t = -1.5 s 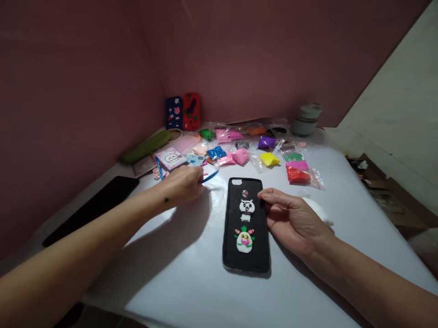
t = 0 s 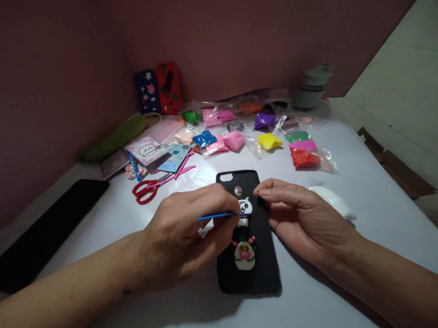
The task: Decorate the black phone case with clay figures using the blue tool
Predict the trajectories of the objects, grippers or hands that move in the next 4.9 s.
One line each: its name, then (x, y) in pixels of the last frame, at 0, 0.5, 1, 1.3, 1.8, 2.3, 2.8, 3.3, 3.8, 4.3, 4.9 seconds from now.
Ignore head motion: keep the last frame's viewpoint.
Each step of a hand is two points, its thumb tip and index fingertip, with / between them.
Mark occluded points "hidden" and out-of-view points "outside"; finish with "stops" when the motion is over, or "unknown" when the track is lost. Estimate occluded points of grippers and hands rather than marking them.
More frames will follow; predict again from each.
blue plastic sculpting tool: (222, 216) (219, 220) (220, 218) (221, 218) (212, 206) (214, 211) (213, 214) (217, 223) (224, 221) (199, 181) (209, 188)
left hand: (230, 213)/(240, 220) (228, 217)/(237, 226) (229, 218)/(240, 224) (230, 218)/(239, 223) (220, 209)/(226, 219) (217, 211)/(226, 223) (213, 217)/(223, 226) (225, 223)/(239, 229) (229, 222)/(243, 229) (208, 180)/(205, 206) (222, 187)/(218, 202)

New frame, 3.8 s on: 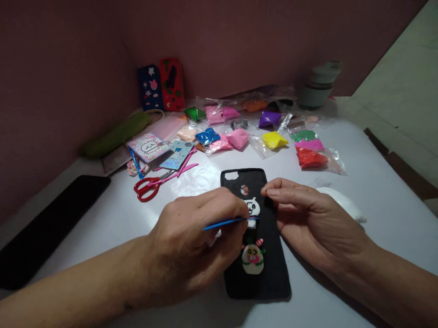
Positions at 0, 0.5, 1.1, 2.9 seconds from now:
blue plastic sculpting tool: (229, 221) (205, 179) (214, 187) (206, 173)
left hand: (235, 223)/(250, 231) (214, 178)/(211, 206) (228, 187)/(224, 202) (213, 190)/(213, 196)
right hand: (267, 193)/(272, 192) (267, 193)/(272, 194) (269, 193)/(273, 194) (269, 209)/(267, 203)

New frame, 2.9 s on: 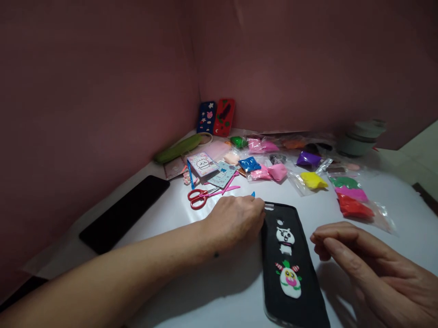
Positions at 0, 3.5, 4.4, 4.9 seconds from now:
blue plastic sculpting tool: (253, 196) (247, 211) stops
bag of white clay: (399, 256) (399, 256) (363, 302) (385, 230)
left hand: (259, 213)/(255, 218) outside (328, 270)/(329, 286) (329, 265)/(317, 275)
right hand: (322, 244)/(316, 238) (376, 270)/(370, 242) (366, 308)/(340, 261) (386, 237)/(367, 216)

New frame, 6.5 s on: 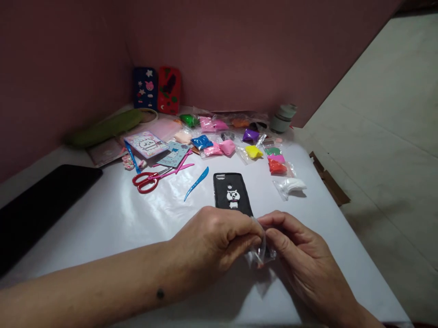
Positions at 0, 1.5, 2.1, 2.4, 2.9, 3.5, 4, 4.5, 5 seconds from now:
bag of white clay: (291, 186) (291, 186) (291, 186) (291, 186) (286, 185) (259, 203) (261, 201) (250, 199) (251, 207)
bag of black clay: (264, 249) (270, 264) (293, 290) (303, 226) (301, 224) hidden hidden hidden hidden
left hand: (256, 237)/(262, 247) (257, 244)/(255, 257) (271, 287)/(259, 297) (233, 167)/(216, 193) (228, 170)/(218, 188) (243, 207)/(248, 208) (240, 198)/(242, 201) (237, 194)/(239, 197) (243, 201)/(244, 203)
right hand: (266, 228)/(258, 228) (280, 239)/(277, 249) (285, 262)/(293, 283) (304, 206)/(300, 206) (285, 187)/(277, 178) (260, 209)/(251, 198) (256, 208)/(241, 182) (253, 204)/(242, 187) (254, 212)/(242, 190)

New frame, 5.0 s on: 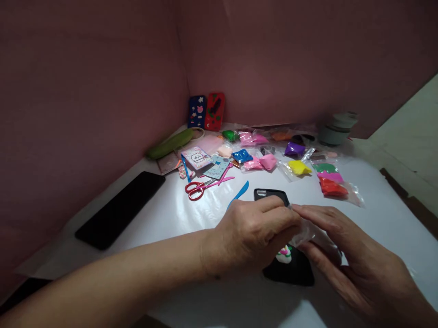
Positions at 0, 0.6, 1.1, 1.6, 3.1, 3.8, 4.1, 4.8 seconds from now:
bag of white clay: (313, 235) (320, 237) (329, 215) (329, 207) (334, 209) stops
tiny piece of white clay: hidden hidden (290, 201) (288, 203) (274, 186) (266, 181) (263, 181) hidden
left hand: (299, 225)/(298, 227) (297, 236)/(296, 243) (298, 197)/(287, 210) (294, 202)/(285, 213) (274, 179)/(273, 198) (266, 179)/(266, 194) (264, 179)/(265, 193) (271, 185)/(267, 200)
right hand: (310, 240)/(296, 211) (315, 251)/(298, 232) (324, 225)/(308, 212) (321, 208)/(311, 198) (318, 224)/(315, 227) (317, 218)/(311, 222) (314, 221)/(312, 223) (314, 208)/(304, 216)

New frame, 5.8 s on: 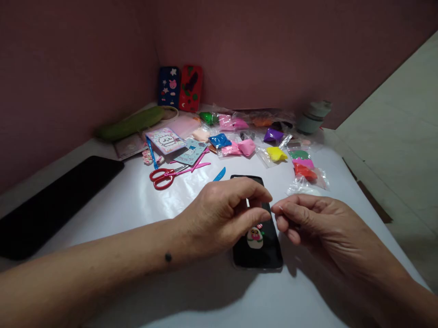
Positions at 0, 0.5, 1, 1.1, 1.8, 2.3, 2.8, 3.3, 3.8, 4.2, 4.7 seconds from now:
tiny piece of white clay: hidden (249, 214) hidden hidden hidden hidden (260, 204) (251, 203) (254, 204) (255, 206) hidden
left hand: (262, 212)/(268, 209) (266, 219)/(271, 220) (270, 222)/(269, 226) (269, 221)/(268, 226) (269, 218)/(270, 218) (270, 224)/(267, 229) (258, 200)/(260, 210) (249, 197)/(254, 203) (253, 201)/(254, 208) stops
right hand: (276, 203)/(274, 217) (271, 211)/(275, 238) (268, 216)/(273, 244) (268, 215)/(272, 245) (270, 211)/(273, 238) (267, 213)/(271, 240) (274, 198)/(274, 214) (279, 192)/(278, 205) (277, 191)/(275, 204) (277, 191)/(275, 202) (280, 188)/(278, 205)

